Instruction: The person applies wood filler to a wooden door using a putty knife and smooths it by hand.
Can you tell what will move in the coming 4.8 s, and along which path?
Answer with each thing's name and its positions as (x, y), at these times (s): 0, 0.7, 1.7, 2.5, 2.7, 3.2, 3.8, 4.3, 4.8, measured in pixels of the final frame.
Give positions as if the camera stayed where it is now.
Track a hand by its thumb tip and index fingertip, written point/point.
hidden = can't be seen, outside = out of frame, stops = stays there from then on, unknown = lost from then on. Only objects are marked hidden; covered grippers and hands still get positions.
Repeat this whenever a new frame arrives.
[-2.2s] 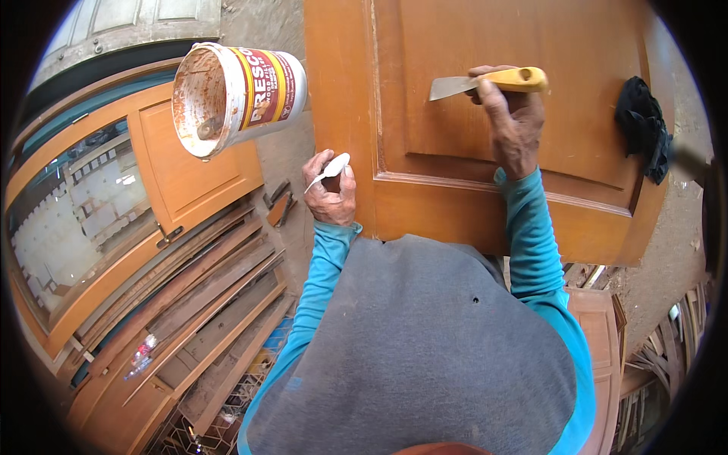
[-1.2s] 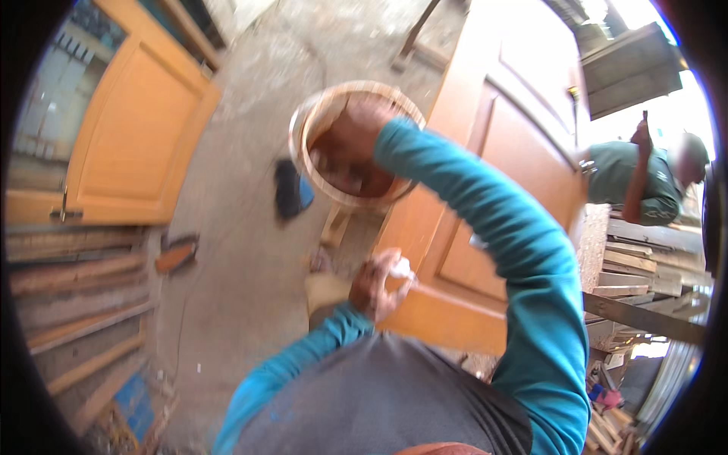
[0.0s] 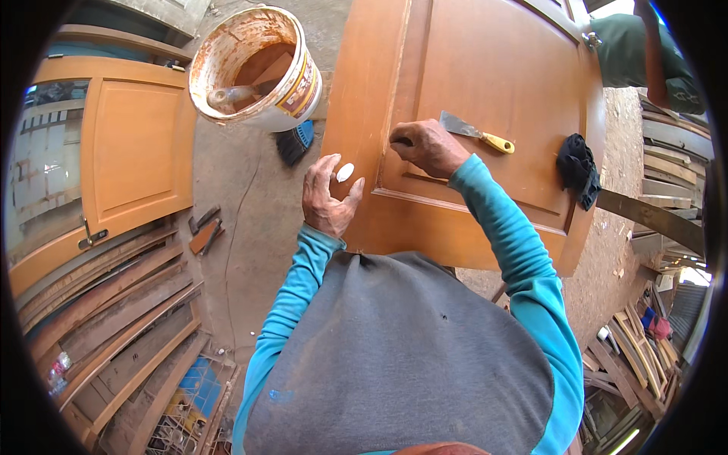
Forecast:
yellow-handled putty knife: (478, 134) (473, 132) (430, 141) (421, 129) (421, 121) (421, 96) (416, 110) (410, 135) (411, 135)
right hand: (396, 145)/(397, 142) (475, 129)/(474, 116) (454, 155)/(448, 138) (403, 132)/(412, 124) (398, 125)/(406, 118) (399, 100)/(407, 94) (404, 113)/(413, 106) (398, 138)/(407, 128) (401, 138)/(411, 130)

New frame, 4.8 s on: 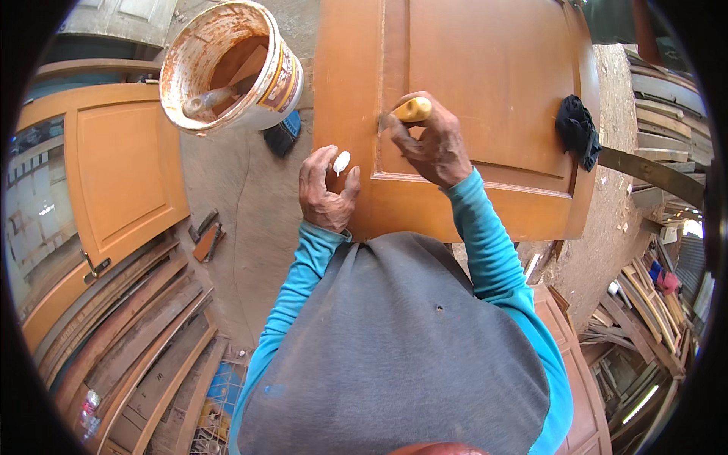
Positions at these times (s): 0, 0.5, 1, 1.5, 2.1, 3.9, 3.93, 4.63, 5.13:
yellow-handled putty knife: (402, 114) (412, 73) (393, 97) (408, 91) (407, 85) (403, 116) (402, 115) (403, 74) (405, 72)
left hand: (354, 169)/(335, 149) (348, 167)/(322, 147) (344, 167)/(316, 148) (353, 168)/(326, 148) stops
right hand: (394, 120)/(403, 109) (399, 84)/(410, 74) (386, 104)/(397, 94) (397, 99)/(406, 92) (394, 97)/(404, 84) (391, 122)/(399, 109) (391, 122)/(399, 109) (392, 83)/(404, 72) (391, 86)/(402, 74)

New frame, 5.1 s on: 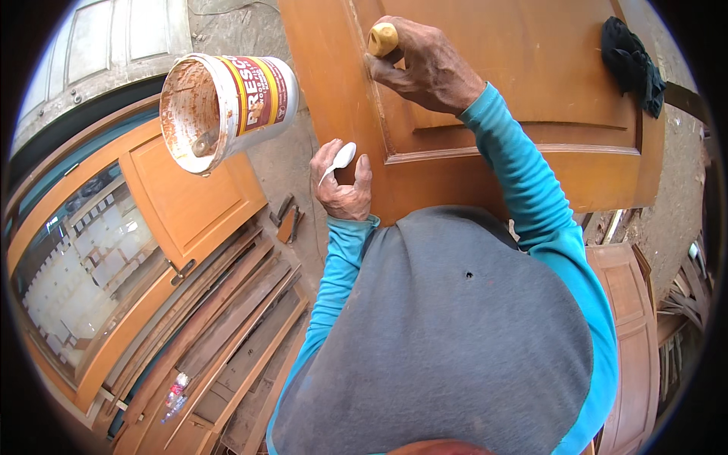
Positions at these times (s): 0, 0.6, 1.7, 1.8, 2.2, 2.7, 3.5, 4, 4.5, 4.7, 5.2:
yellow-handled putty knife: (379, 43) (410, 32) (408, 46) (408, 48) (406, 46) (408, 51) (422, 91) (421, 91) (441, 102) (435, 93) (397, 84)
right hand: (369, 64)/(377, 47) (402, 42)/(413, 31) (432, 65)/(414, 46) (431, 68)/(412, 47) (429, 64)/(412, 48) (429, 69)/(409, 48) (443, 110)/(427, 91) (442, 110)/(423, 88) (461, 114)/(451, 103) (456, 103)/(450, 91) (396, 93)/(384, 73)

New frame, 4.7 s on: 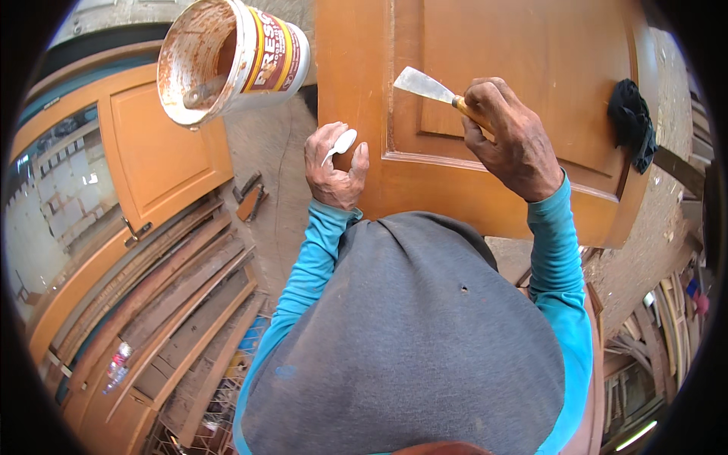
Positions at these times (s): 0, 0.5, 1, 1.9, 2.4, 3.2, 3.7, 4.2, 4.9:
yellow-handled putty knife: (456, 101) (407, 90) (372, 83) (369, 104) hidden hidden hidden hidden hidden
left hand: (362, 146)/(343, 129) (369, 141)/(340, 120) (367, 137)/(325, 114) (365, 129)/(326, 114) (361, 129)/(327, 117) (354, 136)/(323, 123) (349, 139)/(317, 120) (345, 140)/(325, 120) (342, 142)/(316, 124)
right hand: (472, 116)/(472, 104) (419, 90)/(415, 68) (390, 80)/(391, 62) (374, 73)/(377, 55) (374, 65)/(380, 50) (377, 59)/(385, 42) (379, 53)/(385, 33) (379, 38)/(389, 19) (380, 25)/(379, 14)

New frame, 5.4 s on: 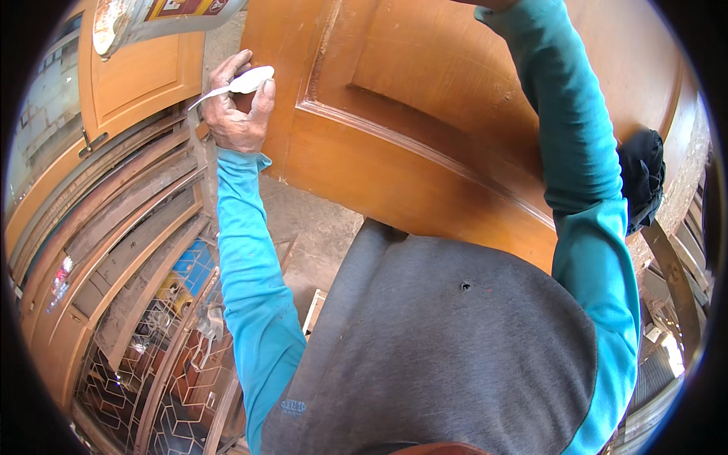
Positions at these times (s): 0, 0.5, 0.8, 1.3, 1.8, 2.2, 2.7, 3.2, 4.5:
yellow-handled putty knife: hidden hidden hidden hidden (570, 56) (587, 98) (575, 80) stops
small white glue bottle with thin nozzle: (248, 81) (248, 81) (248, 81) (248, 81) (248, 81) (248, 81) (248, 81) (248, 81) (427, 52)
left hand: (269, 80)/(246, 54) (268, 74)/(249, 46) (275, 72)/(252, 48) (275, 69)/(254, 44) (279, 92)/(238, 48) (284, 103)/(220, 56) (287, 102)/(226, 51) (311, 100)/(250, 42) (280, 76)/(264, 50)
right hand: outside outside (298, 4)/outside outside (560, 52)/(573, 42) (572, 100)/(595, 84) (563, 85)/(587, 69) outside (425, 62)/(432, 48)

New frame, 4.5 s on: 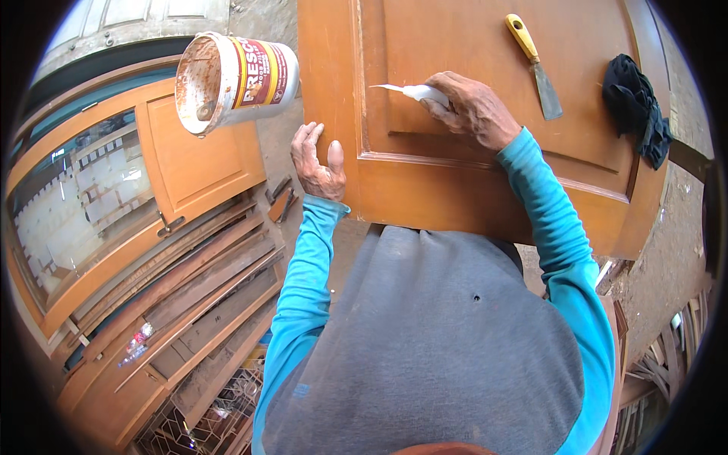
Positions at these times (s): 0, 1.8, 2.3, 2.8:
right hand: (431, 103)/(431, 90) (416, 108)/(411, 94) stops

